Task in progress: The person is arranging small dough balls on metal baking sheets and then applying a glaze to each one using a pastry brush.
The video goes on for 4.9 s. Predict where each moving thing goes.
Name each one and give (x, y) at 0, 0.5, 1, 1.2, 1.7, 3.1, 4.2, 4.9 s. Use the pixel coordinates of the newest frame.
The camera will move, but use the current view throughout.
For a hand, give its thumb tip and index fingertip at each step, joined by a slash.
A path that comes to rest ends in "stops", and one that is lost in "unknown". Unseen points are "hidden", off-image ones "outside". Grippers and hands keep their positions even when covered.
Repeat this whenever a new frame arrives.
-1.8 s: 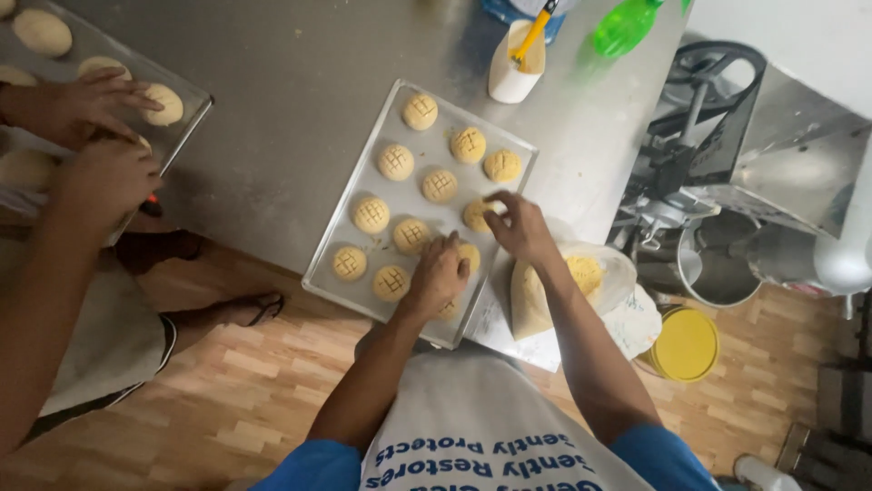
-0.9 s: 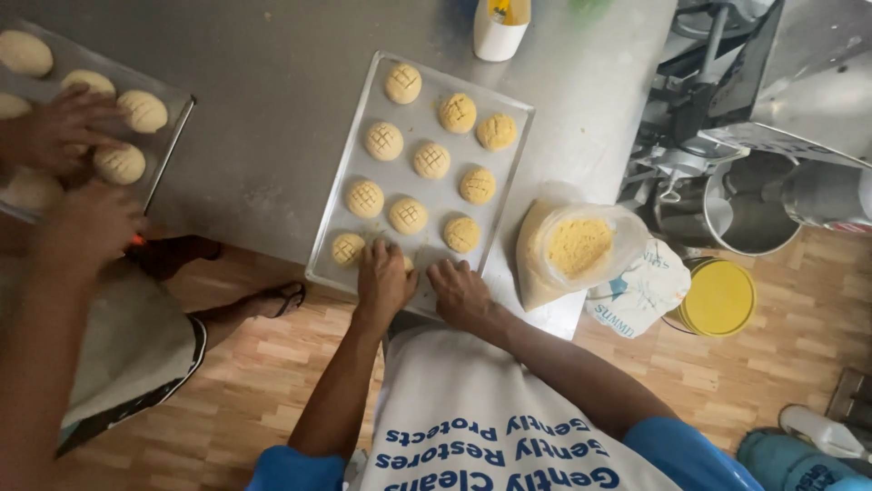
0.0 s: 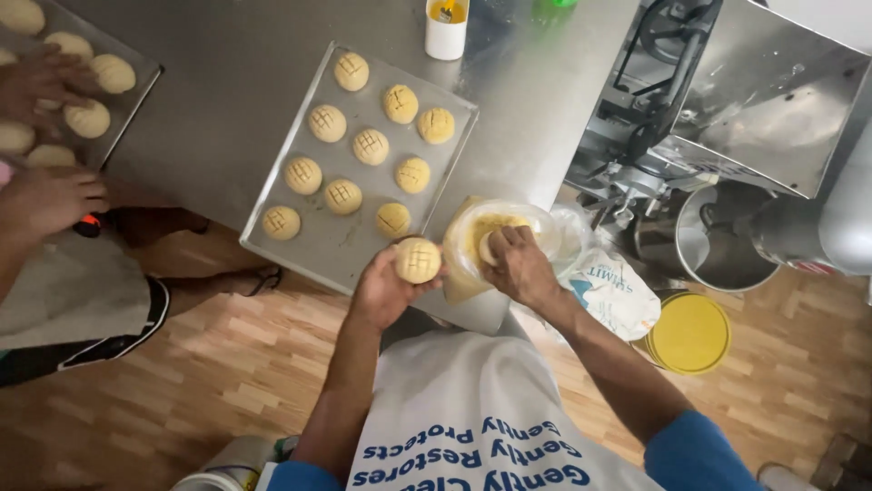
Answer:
scored dough ball: (417, 259) (444, 251) (495, 231) (500, 241) (497, 250) (457, 257) (328, 239) (327, 244)
scored dough ball: (492, 247) (489, 240) (546, 214) (557, 215) (564, 223) (541, 228) (368, 261) (367, 258)
left hand: (401, 248)/(422, 238) (440, 247)/(435, 224) (512, 248)/(499, 209) (502, 260)/(516, 231) (503, 263)/(510, 242) (437, 248)/(460, 235) (335, 232)/(332, 229) (275, 223)/(267, 202)
right hand: (483, 267)/(497, 253) (485, 257)/(485, 226) (535, 223)/(549, 199) (549, 222)/(565, 201) (561, 227)/(574, 205) (559, 223)/(542, 203) (360, 247)/(369, 244) (323, 202)/(331, 178)

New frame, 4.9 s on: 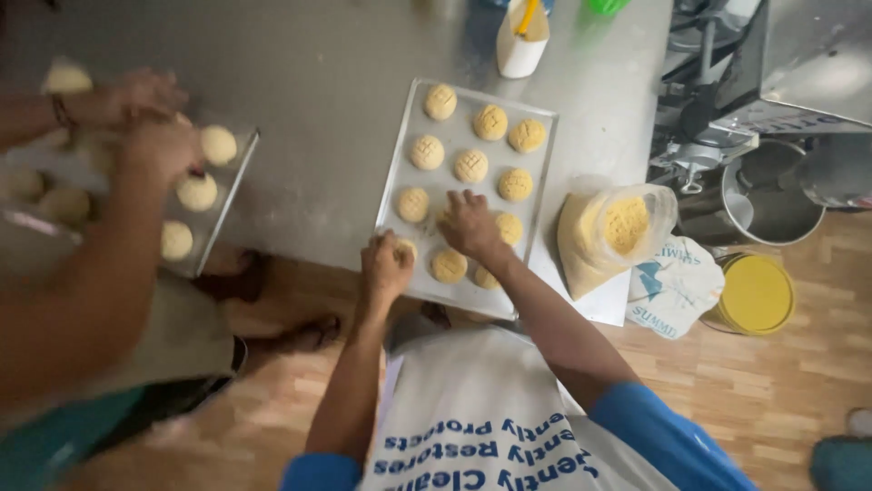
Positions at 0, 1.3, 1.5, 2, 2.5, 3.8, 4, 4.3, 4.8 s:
scored dough ball: (401, 252) (560, 257) (582, 263) (646, 254) (652, 214) hidden hidden (618, 231) (636, 221)
scored dough ball: (454, 218) (621, 215) (599, 225) (604, 227) (649, 191) (680, 200) (684, 197) (687, 196) (694, 199)
left hand: (407, 253)/(393, 235) (551, 257)/(554, 226) (582, 266)/(576, 237) (661, 251)/(632, 225) (677, 214)/(647, 192) (626, 227)/(629, 223) (615, 227)/(616, 224) (622, 238)/(623, 225) (651, 219)/(639, 198)
right hand: (445, 224)/(450, 200) (620, 232)/(632, 202) (604, 242)/(603, 211) (613, 241)/(609, 212) (654, 197)/(655, 175) (698, 186)/(692, 183) (703, 183)/(695, 180) (706, 184)/(697, 179) (713, 186)/(705, 181)

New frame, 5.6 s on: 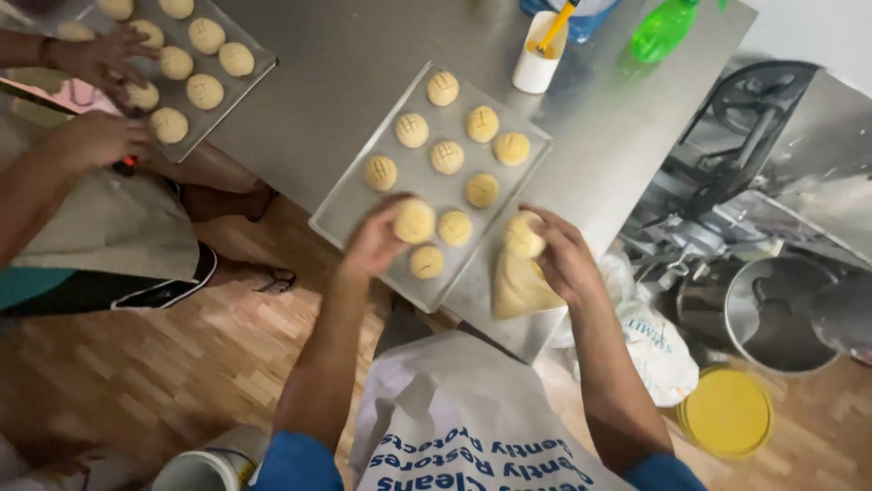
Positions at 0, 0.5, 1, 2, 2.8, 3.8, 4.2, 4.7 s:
scored dough ball: (413, 221) (364, 231) (346, 202) (357, 213) stops
scored dough ball: (526, 235) (409, 206) (420, 192) stops
plastic bag of yellow crumbs: (525, 280) (525, 280) (525, 280) (550, 271) (546, 277) (543, 267) (535, 276) (535, 276)
left hand: (398, 206)/(408, 195) (370, 216)/(371, 214) (353, 185)/(347, 176) (520, 239)/(513, 242) (531, 258)/(529, 262) (538, 290)/(552, 265) (406, 119)/(403, 107) (426, 149)/(412, 125)
right hand: (534, 225)/(526, 207) (396, 194)/(409, 193) (447, 176)/(451, 165) (597, 306)/(599, 310) (583, 309)/(589, 312) (553, 287)/(566, 260) (460, 179)/(467, 153) (429, 176)/(441, 153)

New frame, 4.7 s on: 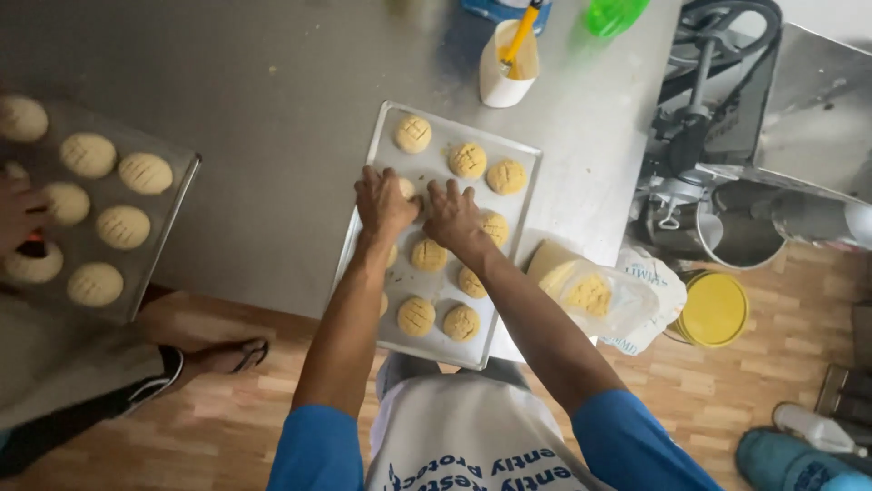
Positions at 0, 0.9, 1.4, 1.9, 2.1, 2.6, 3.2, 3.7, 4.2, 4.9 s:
scored dough ball: (399, 191) (576, 301) (632, 325) (637, 295) (617, 298) (602, 291) (586, 284) (588, 305) (560, 297) (399, 203)
scored dough ball: (444, 205) (591, 282) (615, 285) (641, 287) (662, 298) (682, 304) (672, 307) (673, 306) (643, 304) (459, 213)
left hand: (419, 201)/(392, 179) (557, 292)/(571, 264) (631, 320)/(615, 284) (652, 312)/(623, 271) (620, 314)/(622, 283) (579, 292)/(585, 274) (583, 301)/(591, 283) (571, 292)/(576, 273) (544, 284)/(552, 266) (398, 187)/(399, 184)
right hand: (426, 224)/(430, 194) (577, 303)/(595, 284) (564, 309)/(564, 282) (637, 296)/(640, 269) (660, 299)/(663, 276) (679, 304)/(684, 282) (667, 307)/(671, 283) (697, 303)/(682, 281) (652, 311)/(653, 286) (452, 205)/(459, 192)

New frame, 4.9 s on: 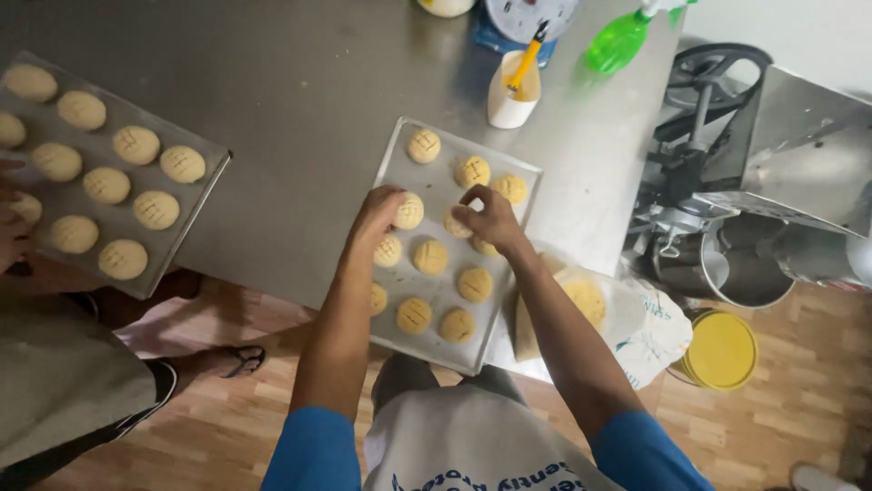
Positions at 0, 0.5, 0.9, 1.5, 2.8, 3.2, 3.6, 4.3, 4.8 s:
scored dough ball: (461, 221) (443, 215) stops
white plastic glaze cup: (514, 91) (514, 91) (514, 91) (463, 118) (387, 186) (366, 183) (344, 183) (331, 187) (335, 186)
yellow pastry brush: (527, 59) (527, 59) (527, 59) (480, 85) (475, 209) (458, 223) (455, 232) (449, 212) (419, 194)
left hand: (406, 196)/(408, 195) (406, 173)/(403, 172) (364, 165)/(370, 165) (428, 138)/(388, 103) (394, 198)/(347, 163) (372, 195)/(324, 165) (352, 197)/(303, 168) (338, 201)/(287, 173) (344, 202)/(290, 171)
right hand: (454, 212)/(462, 202) (467, 167)/(466, 164) (529, 83)/(544, 93) (490, 135)/(492, 121) (482, 200)/(478, 209) (455, 211)/(455, 216) (457, 226)/(456, 232) (448, 203)/(444, 206) (419, 186)/(419, 194)

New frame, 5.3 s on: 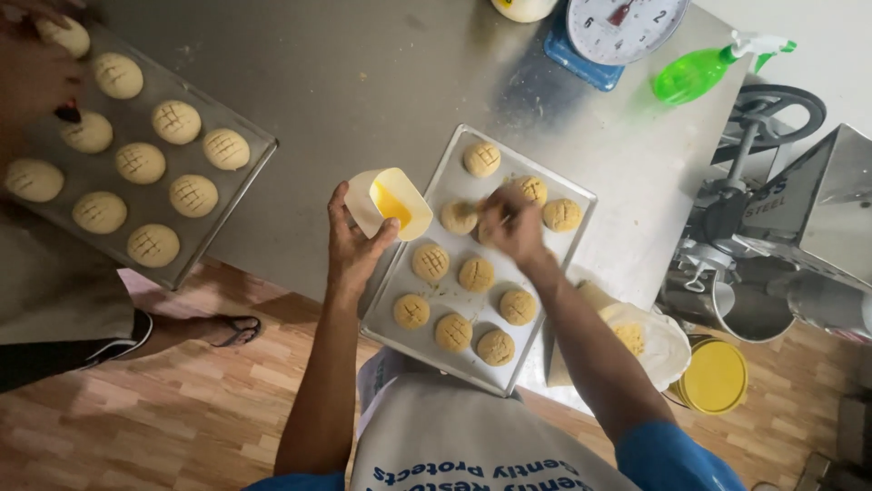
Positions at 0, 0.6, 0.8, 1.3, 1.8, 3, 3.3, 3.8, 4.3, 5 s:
scored dough ball: (459, 217) (459, 217) (459, 217) (459, 217) (459, 217) (459, 217) (459, 217) (465, 216) (449, 222) (623, 340)
scored dough ball: (488, 232) (488, 232) (488, 232) (488, 232) (488, 232) (488, 232) (488, 232) (493, 232) (540, 276) (606, 339)
white plastic glaze cup: (388, 206) (392, 202) (391, 202) (410, 201) (405, 205) (574, 153) (593, 137) (585, 136) stops
yellow pastry brush: (490, 211) (462, 217) (493, 212) (478, 254) (496, 209) (618, 175) (630, 160) (589, 112) stops
left hand: (404, 227)/(346, 186) (405, 220)/(350, 183) (403, 219)/(348, 182) (423, 220)/(368, 181) (421, 225)/(366, 185) (579, 158)/(552, 116) (516, 155)/(511, 137) (478, 232)/(466, 198) (463, 220)/(440, 207) (621, 335)/(610, 303)
right hand: (485, 211)/(484, 213) (450, 222)/(448, 217) (486, 226)/(487, 227) (480, 253)/(479, 256) (482, 216)/(480, 216) (592, 152)/(606, 134) (602, 144)/(613, 137) (512, 229)/(519, 215) (476, 241)/(493, 211) (598, 360)/(613, 347)

